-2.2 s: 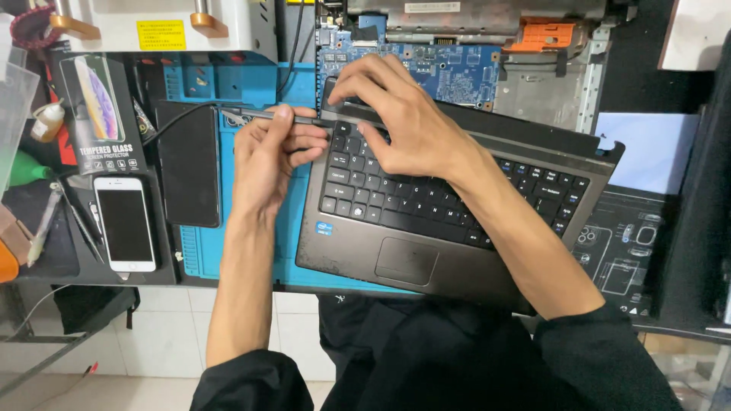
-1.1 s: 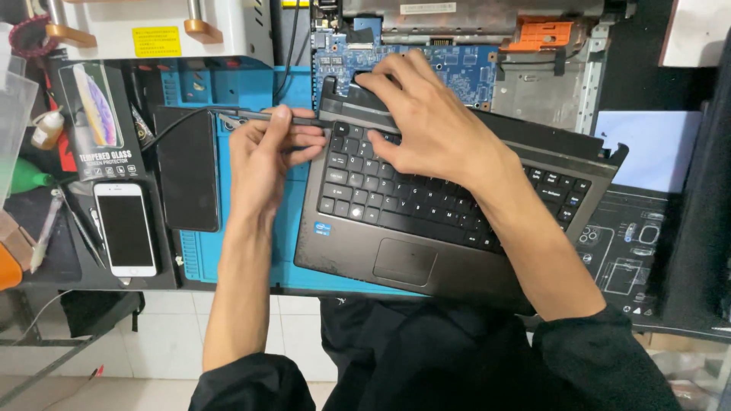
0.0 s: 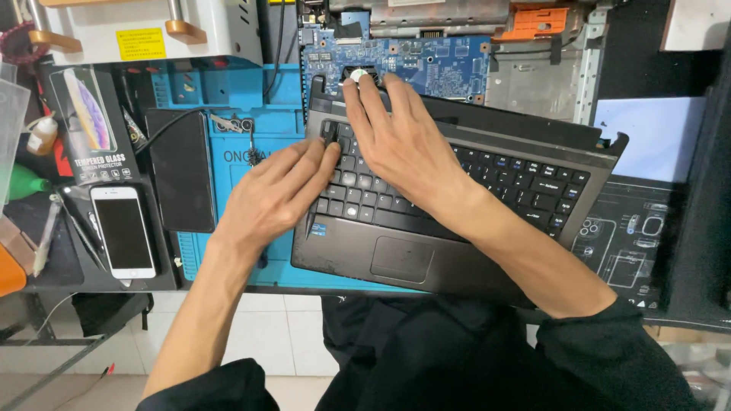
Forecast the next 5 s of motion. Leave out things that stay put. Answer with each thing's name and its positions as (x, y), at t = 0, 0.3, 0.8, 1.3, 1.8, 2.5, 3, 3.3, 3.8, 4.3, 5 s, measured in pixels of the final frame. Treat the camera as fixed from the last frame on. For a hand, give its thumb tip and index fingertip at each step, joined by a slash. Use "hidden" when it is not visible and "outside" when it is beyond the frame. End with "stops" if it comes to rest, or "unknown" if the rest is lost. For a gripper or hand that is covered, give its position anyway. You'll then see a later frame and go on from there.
black plastic spudger pry tool: (316, 192) (280, 165) (253, 139) (257, 141) (265, 131) (270, 131) (282, 173) (326, 204) (324, 211) (327, 198) (276, 166)
left hand: (313, 174)/(331, 143) (298, 148)/(303, 132) (275, 126)/(301, 128) (282, 130)/(301, 127) (279, 123)/(294, 129) (281, 122)/(302, 137) (305, 156)/(305, 153) (330, 176)/(316, 161) (329, 178)/(318, 162) (332, 171)/(319, 157) (298, 149)/(304, 149)
right hand: (376, 126)/(355, 79) (379, 129)/(356, 79) (378, 134)/(351, 81) (345, 159)/(326, 117) (334, 183)/(329, 118) (332, 188)/(334, 120) (332, 184)/(336, 121) (338, 176)/(332, 123) stops

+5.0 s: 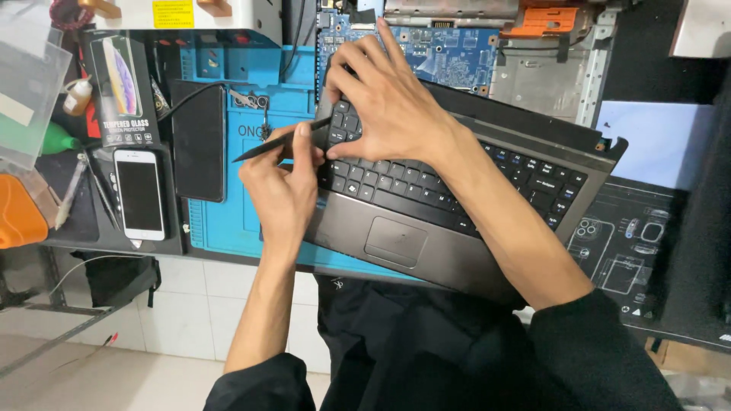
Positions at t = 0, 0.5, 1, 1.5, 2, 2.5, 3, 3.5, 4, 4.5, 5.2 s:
black plastic spudger pry tool: (282, 140) (292, 144) (271, 120) (275, 97) (281, 121) (347, 182) (333, 191) (314, 157) (293, 130) (282, 106) (286, 106)
left hand: (303, 124)/(310, 127) (314, 127)/(313, 124) (297, 110)/(309, 128) (303, 99)/(278, 88) (296, 115)/(288, 116) (346, 163)/(343, 154) (339, 163)/(331, 155) (327, 140)/(321, 145) (312, 119)/(310, 130) (293, 99)/(298, 107) (294, 94)/(303, 106)
right hand: (336, 157)/(341, 99) (339, 160)/(341, 98) (337, 162)/(343, 99) (339, 164)/(339, 109) (340, 163)/(342, 112) (344, 157)/(342, 108) (343, 156)/(345, 107) (337, 157)/(348, 108) (344, 162)/(344, 106) (346, 161)/(337, 105) (330, 171)/(341, 104)

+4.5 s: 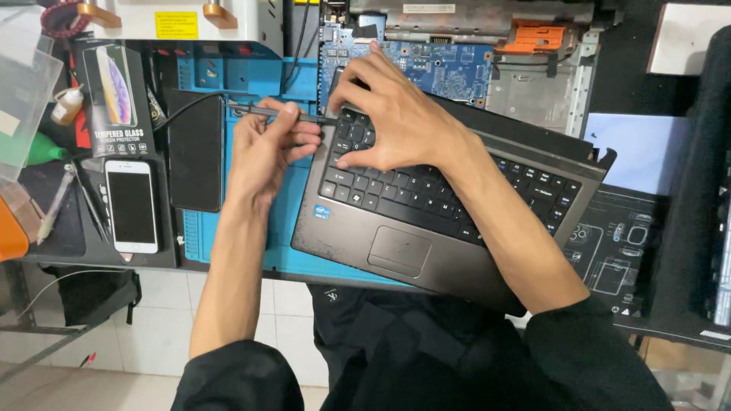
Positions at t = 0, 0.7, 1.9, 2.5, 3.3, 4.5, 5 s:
black plastic spudger pry tool: (281, 114) (284, 114) (281, 118) (271, 151) (276, 156) (328, 150) (326, 144)
left hand: (293, 107)/(296, 114) (293, 103)/(302, 114) (288, 107)/(305, 119) (280, 141)/(293, 158) (273, 144)/(289, 159) (319, 155)/(342, 126) (311, 147)/(345, 120)
right hand: (346, 167)/(339, 112) (330, 176)/(342, 111) (342, 148)/(307, 108) (338, 150)/(318, 125) (321, 203)/(308, 165) (328, 184)/(340, 182) (316, 177)/(321, 170)

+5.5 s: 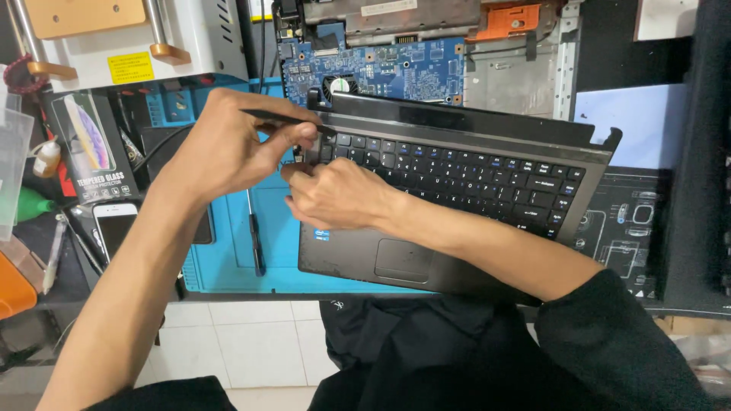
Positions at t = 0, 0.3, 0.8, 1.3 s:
black plastic spudger pry tool: (289, 121) (289, 100) (325, 157) (331, 171)
left hand: (307, 128)/(312, 119) (311, 118)/(312, 117) (343, 161)/(345, 144) (317, 192)/(357, 149)
right hand: (291, 202)/(313, 187) (290, 201)/(314, 184) (305, 207)/(300, 195) (306, 210)/(313, 202)

